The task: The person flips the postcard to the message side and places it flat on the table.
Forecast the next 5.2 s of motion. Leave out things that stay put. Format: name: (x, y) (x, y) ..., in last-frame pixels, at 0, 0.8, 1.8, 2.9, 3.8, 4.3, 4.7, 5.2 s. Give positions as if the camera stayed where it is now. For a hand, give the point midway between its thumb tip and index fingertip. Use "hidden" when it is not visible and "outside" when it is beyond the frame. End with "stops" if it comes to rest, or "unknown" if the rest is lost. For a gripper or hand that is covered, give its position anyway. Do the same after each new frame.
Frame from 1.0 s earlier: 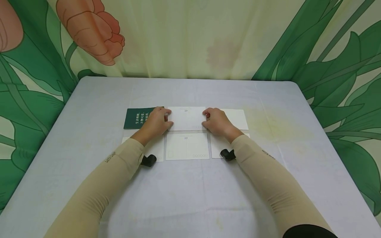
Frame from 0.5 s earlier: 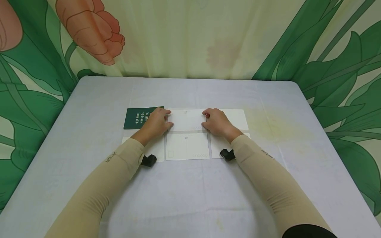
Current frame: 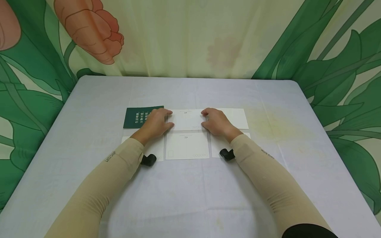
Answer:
left hand: (174, 119) (174, 120) (154, 118) (135, 121) (133, 123) (128, 117) (122, 113) (119, 110)
right hand: (204, 118) (205, 118) (192, 117) (158, 119) (159, 122) (160, 114) (161, 112) (164, 107)

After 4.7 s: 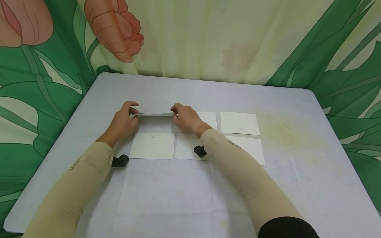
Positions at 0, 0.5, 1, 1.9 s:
left hand: (137, 110) (135, 107) (141, 112) (145, 119)
right hand: (174, 112) (178, 106) (175, 113) (175, 120)

